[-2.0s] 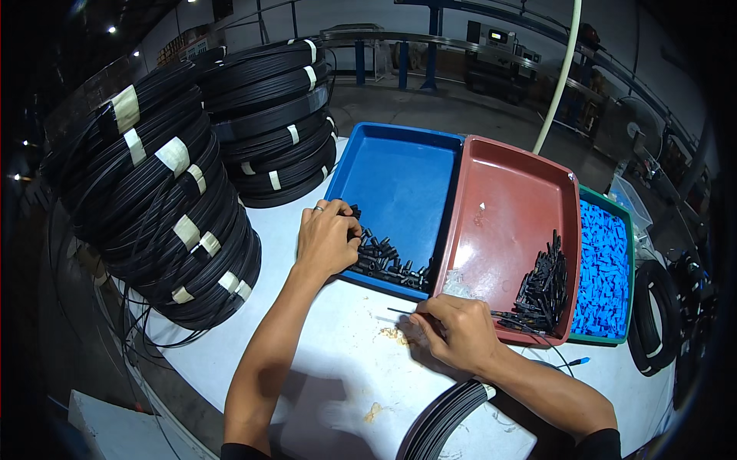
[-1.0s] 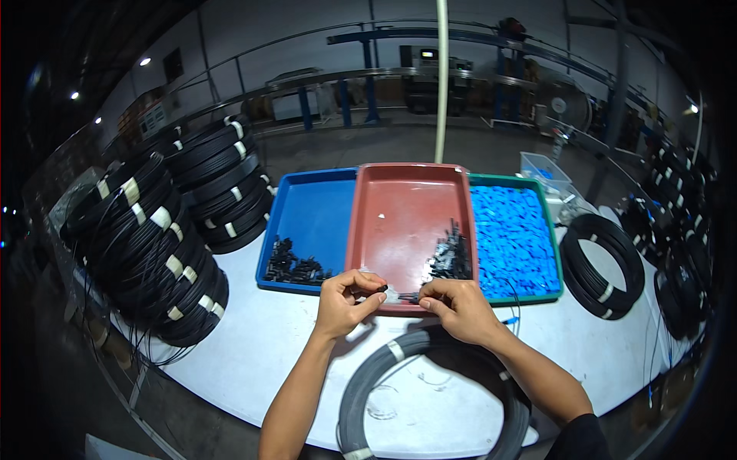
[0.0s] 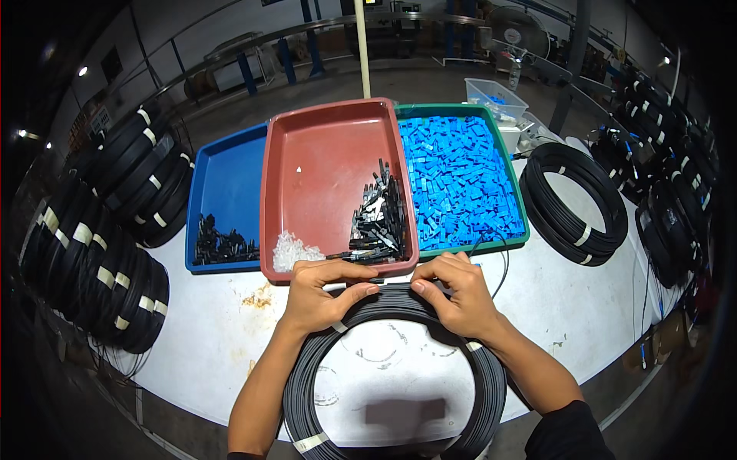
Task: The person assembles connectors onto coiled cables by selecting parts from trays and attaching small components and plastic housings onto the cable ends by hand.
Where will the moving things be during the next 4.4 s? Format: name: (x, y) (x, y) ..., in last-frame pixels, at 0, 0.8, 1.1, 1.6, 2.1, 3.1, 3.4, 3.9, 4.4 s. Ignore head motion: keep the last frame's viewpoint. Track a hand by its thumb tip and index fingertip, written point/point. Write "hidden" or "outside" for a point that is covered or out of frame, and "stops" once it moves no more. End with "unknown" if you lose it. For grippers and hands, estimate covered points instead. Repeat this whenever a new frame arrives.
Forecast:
black connector boot: (374, 282) (391, 294) (393, 296) (395, 305) hidden hidden hidden hidden hidden
black connector body with metal clip: hidden hidden hidden hidden hidden hidden (377, 206) (360, 204) (363, 209)
left hand: (374, 286)/(373, 272) (390, 302)/(391, 289) (384, 302)/(385, 292) (386, 310)/(385, 304) (350, 260)/(351, 252) (364, 203)/(369, 191) (380, 214)/(377, 199) (356, 209)/(359, 193) (354, 220)/(361, 204)
right hand: (416, 288)/(419, 286) (414, 294)/(418, 290) (406, 304)/(406, 289) (403, 315)/(398, 300) (404, 307)/(401, 296) (409, 305)/(406, 298) stops

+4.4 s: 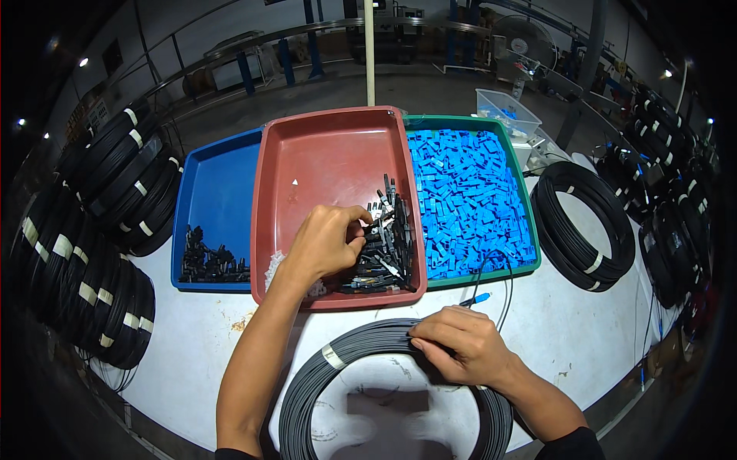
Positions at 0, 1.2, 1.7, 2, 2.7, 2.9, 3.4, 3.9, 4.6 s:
coiled black cable with tape bands: (382, 336) (397, 352) stops
black connector body with metal clip: (364, 228) (402, 312) (403, 320) (400, 319) (400, 325) (395, 323) (397, 323) (398, 327) (399, 333)
left hand: (354, 240)/(362, 222) (406, 316)/(417, 298) (405, 323)/(417, 295) (393, 322)/(409, 300) (398, 328)/(410, 311) (395, 327)/(402, 312) (399, 331)/(413, 305) (399, 333)/(406, 311) (396, 341)/(394, 309)
right hand: (419, 344)/(416, 334) (412, 345)/(405, 338) (418, 326)/(412, 319) (412, 335)/(408, 326) (415, 338)/(411, 331) (415, 338)/(410, 328) (418, 338)/(415, 329) (420, 343)/(414, 331) (423, 346)/(415, 335)

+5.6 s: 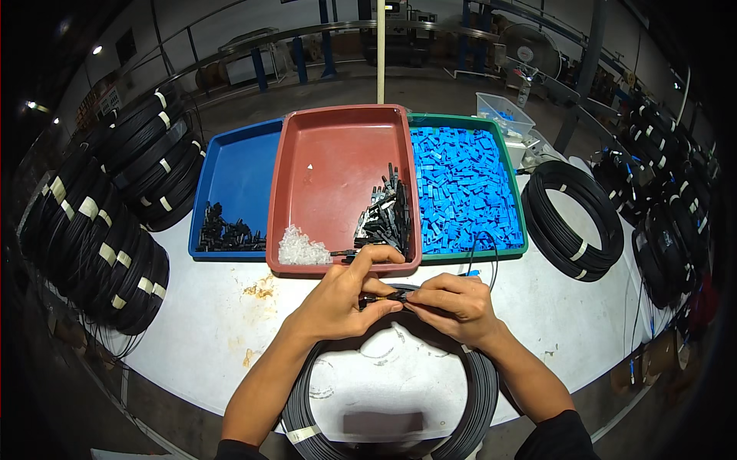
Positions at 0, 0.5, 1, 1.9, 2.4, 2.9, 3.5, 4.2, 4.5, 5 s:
black connector body with metal clip: (394, 297) (398, 294) (401, 295) (396, 288) (396, 297) (410, 295) (407, 292) (411, 300) stops
left hand: (394, 309)/(392, 259) (400, 302)/(397, 288) (399, 306)/(401, 293) (400, 298)/(396, 283) (404, 304)/(402, 288) (409, 304)/(408, 291) (398, 306)/(403, 293) (401, 312)/(402, 299) (398, 314)/(402, 304) (396, 313)/(406, 308)
right hand: (412, 307)/(413, 297) (414, 305)/(416, 294) (413, 303)/(415, 287) (432, 292)/(436, 275) (420, 304)/(421, 293) (426, 306)/(422, 291) (415, 307)/(422, 301) stops

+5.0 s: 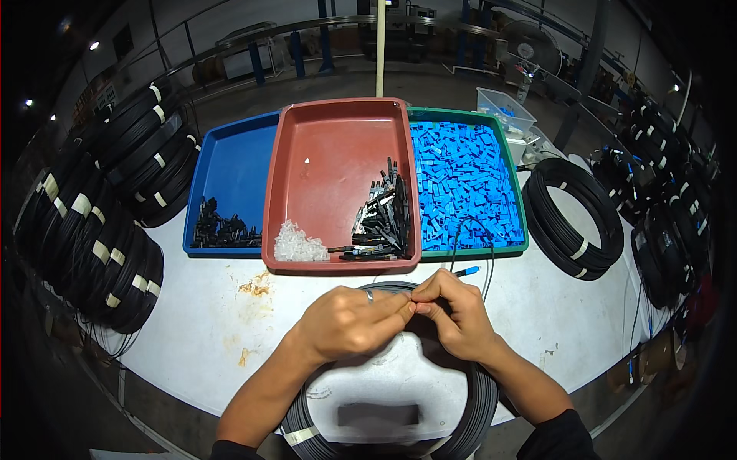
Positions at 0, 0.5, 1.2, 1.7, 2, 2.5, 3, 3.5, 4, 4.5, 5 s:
left hand: (396, 312)/(406, 307) (394, 314)/(405, 309) (404, 310)/(405, 301) (409, 310)/(408, 305) (399, 312)/(404, 309) (397, 314)/(403, 310) (400, 312)/(401, 310) (408, 311)/(410, 300) (398, 318)/(403, 310) (397, 298)/(397, 280) (389, 300)/(395, 264)
right hand: (414, 309)/(418, 303) (415, 306)/(416, 300) (419, 312)/(419, 300) (420, 313)/(420, 303) (419, 316)/(419, 307) (420, 313)/(415, 300) (423, 305)/(419, 298) (424, 309)/(425, 292) (426, 307)/(414, 296) (422, 301)/(423, 287) (428, 314)/(414, 298)

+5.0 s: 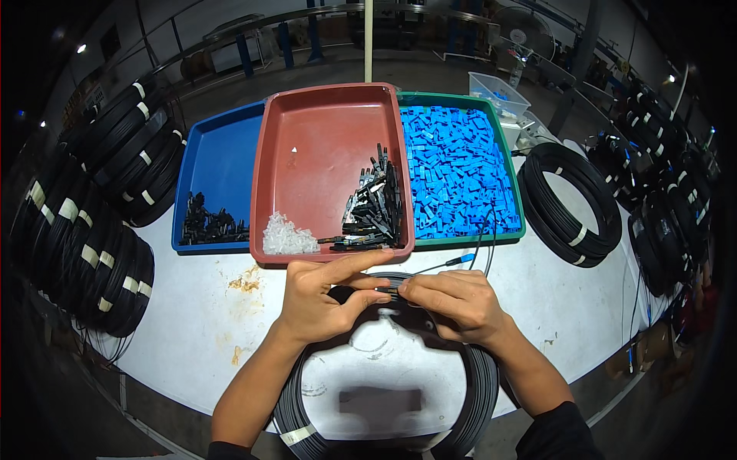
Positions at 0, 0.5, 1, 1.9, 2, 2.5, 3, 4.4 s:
coiled black cable with tape bands: (391, 302) (393, 303) (390, 304) (368, 291) (363, 292) (351, 298) (351, 294) (379, 294)
black connector body with metal clip: (390, 290) (391, 288) (391, 292) (385, 294) (384, 290) (362, 283) (361, 278) (398, 267)
small clear plastic cap: hidden hidden hidden hidden hidden hidden (290, 222) (369, 258)
left hand: (382, 292)/(386, 254) (383, 292)/(383, 278) (385, 295)/(383, 284) (340, 265)/(334, 235) (275, 220)/(279, 197) (261, 209)/(271, 199) (281, 218)/(287, 214) (363, 258)/(362, 251)
right hand: (423, 305)/(408, 289) (422, 305)/(406, 289) (423, 306)/(397, 290) (418, 299)/(396, 288) (412, 294)/(393, 283) (384, 285)/(370, 272) (382, 283)/(369, 270) (408, 277)/(406, 262)

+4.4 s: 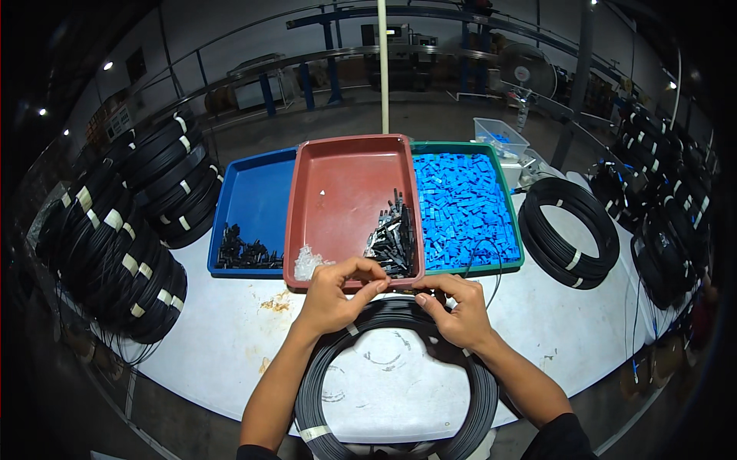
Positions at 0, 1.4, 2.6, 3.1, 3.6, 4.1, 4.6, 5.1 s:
coiled black cable with tape bands: (394, 314) (397, 318) (399, 320) (402, 311) (402, 312) (408, 314) (418, 315) (425, 316)
black connector body with metal clip: (410, 291) (406, 305) (402, 312) (403, 324) (401, 328) (417, 298) (449, 270) (454, 272)
small clear plastic cap: (386, 283) (390, 304) (388, 314) (391, 328) (389, 332) (404, 296) (439, 267) (444, 268)
left hand: (381, 284)/(380, 277) (386, 307)/(385, 297) (385, 312)/(385, 304) (373, 319)/(394, 317) (371, 322)/(391, 322) (376, 298)/(376, 287) (416, 237)/(420, 226) (464, 246)/(471, 238)
right hand: (418, 299)/(416, 287) (423, 311)/(421, 301) (418, 314)/(419, 303) (419, 323)/(415, 316) (419, 327)/(414, 319) (429, 304)/(431, 294) (460, 279)/(462, 273) (463, 281)/(465, 276)

